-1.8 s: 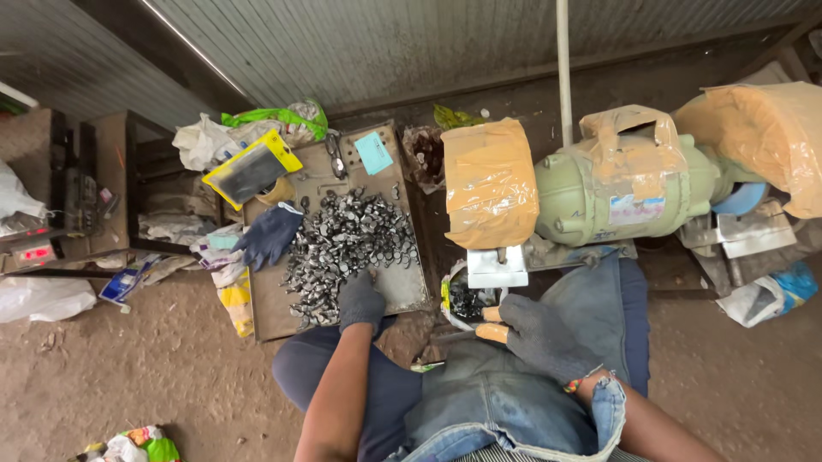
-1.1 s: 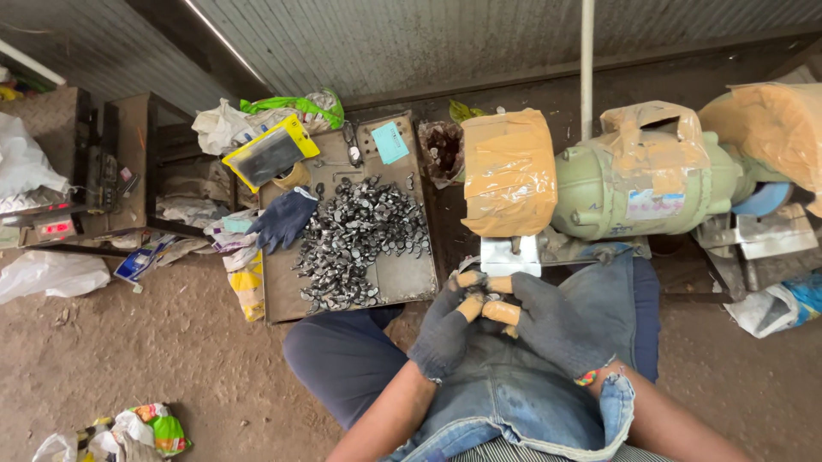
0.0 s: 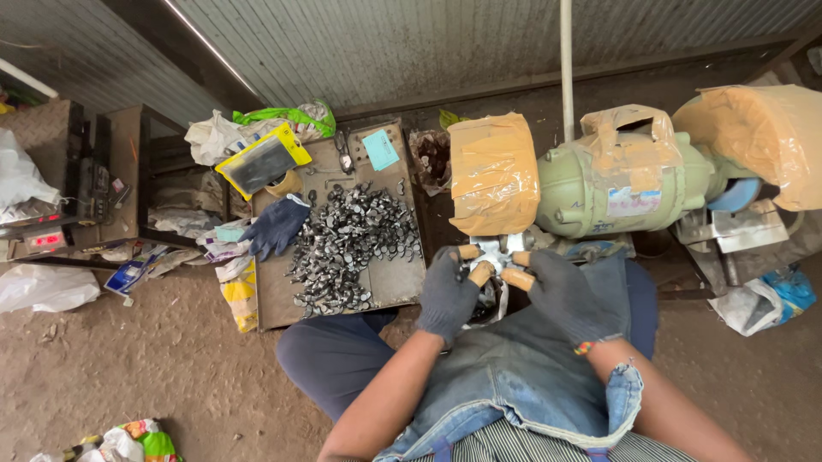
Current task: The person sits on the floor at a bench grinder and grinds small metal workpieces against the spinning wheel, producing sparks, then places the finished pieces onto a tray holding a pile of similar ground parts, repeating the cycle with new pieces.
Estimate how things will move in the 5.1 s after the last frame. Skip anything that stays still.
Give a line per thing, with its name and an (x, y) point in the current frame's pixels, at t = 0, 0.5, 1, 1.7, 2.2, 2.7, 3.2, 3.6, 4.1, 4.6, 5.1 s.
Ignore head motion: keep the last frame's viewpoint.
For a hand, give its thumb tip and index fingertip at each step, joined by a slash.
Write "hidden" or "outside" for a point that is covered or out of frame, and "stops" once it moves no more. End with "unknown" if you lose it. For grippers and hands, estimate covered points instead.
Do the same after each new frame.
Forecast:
small metal workpiece: (497, 258) (502, 248) (484, 287) hidden hidden hidden hidden hidden hidden hidden hidden
small metal workpiece: hidden hidden hidden (499, 265) (503, 241) (481, 283) hidden hidden hidden hidden hidden
small metal workpiece: hidden hidden hidden hidden hidden hidden hidden (515, 267) (498, 243) (497, 237) hidden
left hand: (487, 267)/(474, 255) (488, 256)/(488, 240) (471, 299)/(466, 289) (489, 263)/(493, 248) (491, 248)/(488, 236) (482, 294)/(481, 285) (386, 253)/(385, 257) (506, 301)/(513, 274) (485, 249)/(478, 225) (479, 242)/(482, 229) (452, 281)/(453, 265)
right hand: (507, 278)/(510, 261) (510, 258)/(514, 245) (498, 305)/(494, 288) (508, 297)/(496, 282) (506, 252)/(509, 236) (502, 288)/(497, 275) (490, 302)/(493, 290) (501, 277)/(487, 266) (509, 260)/(516, 245) (503, 241)/(509, 230) (494, 291)/(503, 281)

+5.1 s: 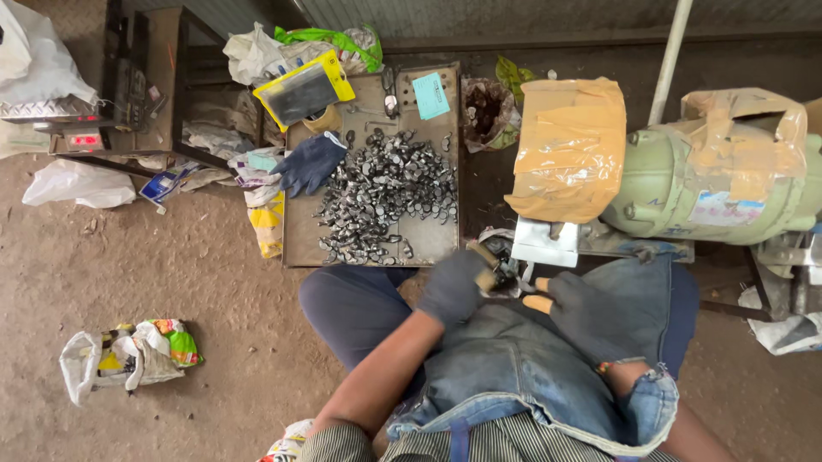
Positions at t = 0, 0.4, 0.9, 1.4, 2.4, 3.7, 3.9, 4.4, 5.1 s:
small metal workpiece: hidden hidden hidden hidden (557, 286) (546, 243) (548, 238) (538, 239) hidden
left hand: (485, 278)/(490, 260) (444, 248)/(443, 228) (538, 250)/(532, 225) (532, 244)/(534, 228) (533, 313)/(552, 282) (534, 250)/(534, 231) (539, 241)/(536, 222) (520, 245)/(526, 234) (368, 201)/(313, 210)
right hand: (531, 301)/(543, 290) (525, 305)/(529, 296) (555, 267)/(569, 254) (553, 245)/(562, 230) (533, 311)/(541, 270) (547, 260)/(561, 247) (546, 254)/(560, 241) (538, 253)/(553, 238) (532, 302)/(544, 287)

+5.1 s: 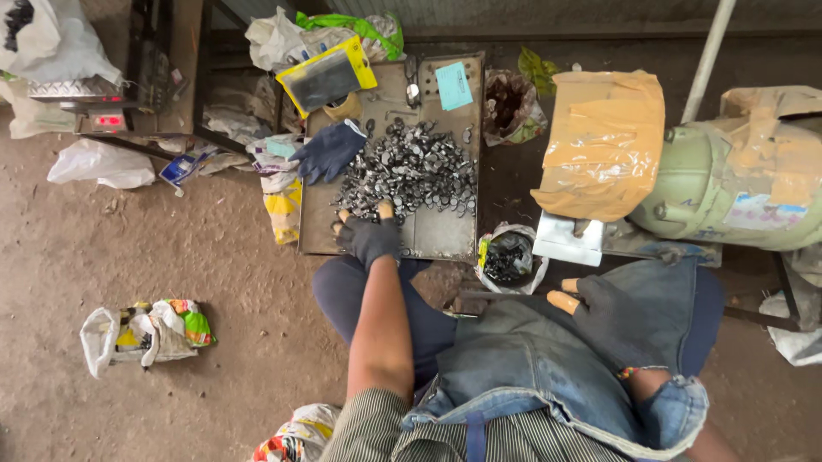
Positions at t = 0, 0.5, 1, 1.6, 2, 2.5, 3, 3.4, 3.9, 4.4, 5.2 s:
small metal workpiece: hidden hidden hidden hidden hidden hidden (551, 282) (566, 261) (574, 237) (549, 285) hidden
pile of small metal parts: (405, 171) (405, 178) (421, 179) (404, 181) (404, 192) stops
handful of small metal parts: hidden hidden hidden hidden hidden (449, 299) (481, 296) hidden hidden hidden hidden
left hand: (392, 193)/(336, 199) (421, 187)/(386, 211) (423, 152)/(374, 146) (426, 172)/(414, 168) (373, 188)/(375, 186) (429, 281)/(453, 277) (457, 271)/(480, 271) (549, 267)/(538, 249) (542, 238)/(558, 224) (532, 277)/(535, 265) (531, 292)/(549, 274)
right hand: (555, 301)/(567, 287) (559, 297)/(569, 285) (576, 290)/(583, 281) (559, 280)/(567, 273) (548, 326)/(556, 315) (456, 343)/(461, 287) (546, 299)/(539, 279) (570, 277)/(587, 261) (577, 249)/(583, 228) (561, 299)/(567, 281) (542, 313)/(555, 282)

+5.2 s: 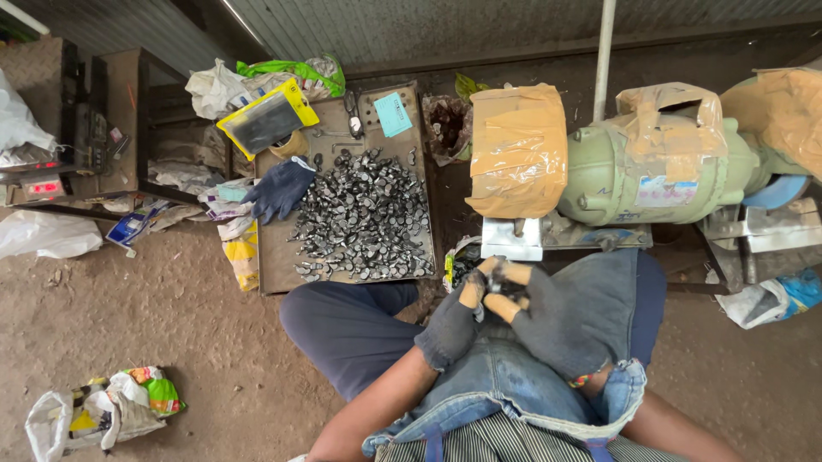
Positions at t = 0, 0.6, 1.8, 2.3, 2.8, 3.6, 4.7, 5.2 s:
small metal workpiece: (492, 280) (518, 233) hidden hidden hidden hidden hidden hidden
small metal workpiece: hidden hidden hidden hidden hidden hidden (506, 256) (510, 237)
left hand: (482, 286)/(497, 267) (492, 235)/(494, 224) (455, 266)/(484, 258) (477, 261)/(480, 251) (500, 245)/(493, 227) (494, 244)/(496, 228) (510, 338)/(511, 255) (505, 253)/(499, 224)
right hand: (491, 302)/(499, 271) (531, 250)/(534, 238) (478, 310)/(477, 279) (530, 261)/(544, 241) (521, 263)/(531, 243) (516, 241)/(520, 226) (521, 276)/(505, 272) (523, 242)/(526, 241)

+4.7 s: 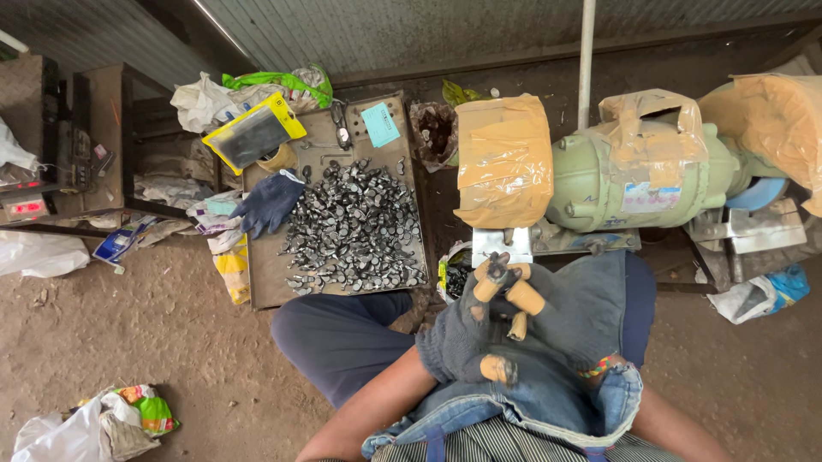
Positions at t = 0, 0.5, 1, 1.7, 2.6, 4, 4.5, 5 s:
small metal workpiece: (500, 269) (503, 248) (509, 236) (493, 253) hidden hidden hidden hidden
left hand: (507, 355)/(504, 269) (499, 265)/(491, 236) (500, 242)/(492, 227) (490, 270)/(489, 254) (498, 314)/(502, 279) (492, 259)/(487, 247) (500, 257)/(490, 235) (495, 244)/(493, 232)
right hand: (515, 289)/(499, 284) (516, 253)/(519, 251) (511, 250)/(520, 235) (501, 272)/(511, 255) (498, 303)/(494, 268) (511, 276)/(509, 259) (507, 266)/(520, 252) (517, 249)/(518, 234)

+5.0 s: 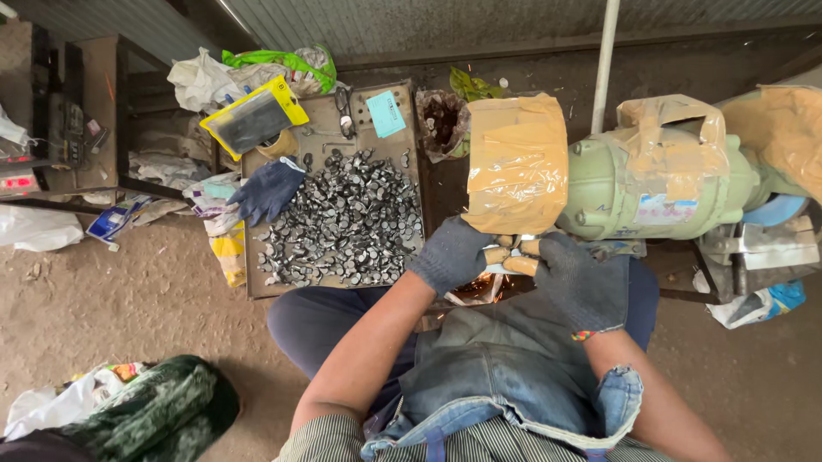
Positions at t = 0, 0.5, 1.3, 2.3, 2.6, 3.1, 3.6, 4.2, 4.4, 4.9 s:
small metal workpiece: (514, 250) (502, 291) hidden hidden hidden hidden hidden hidden hidden hidden
small metal workpiece: hidden hidden (487, 292) (505, 245) hidden hidden hidden hidden hidden hidden
small metal workpiece: hidden hidden hidden hidden hidden hidden (513, 248) (499, 295) hidden hidden
left hand: (498, 253)/(497, 240) (484, 309)/(489, 286) (458, 308)/(469, 297) (494, 254)/(495, 241) (449, 291)/(465, 269) (441, 267)/(444, 257) (503, 251)/(498, 231) (482, 307)/(485, 292) (409, 267)/(409, 256) (374, 253)/(367, 234)
right hand: (522, 262)/(523, 246) (505, 312)/(501, 295) (495, 310)/(485, 293) (504, 260)/(514, 242) (494, 308)/(493, 292) (484, 318)/(492, 280) (511, 262)/(521, 246) (504, 307)/(511, 292) (488, 311)/(497, 297) (487, 317)/(494, 301)

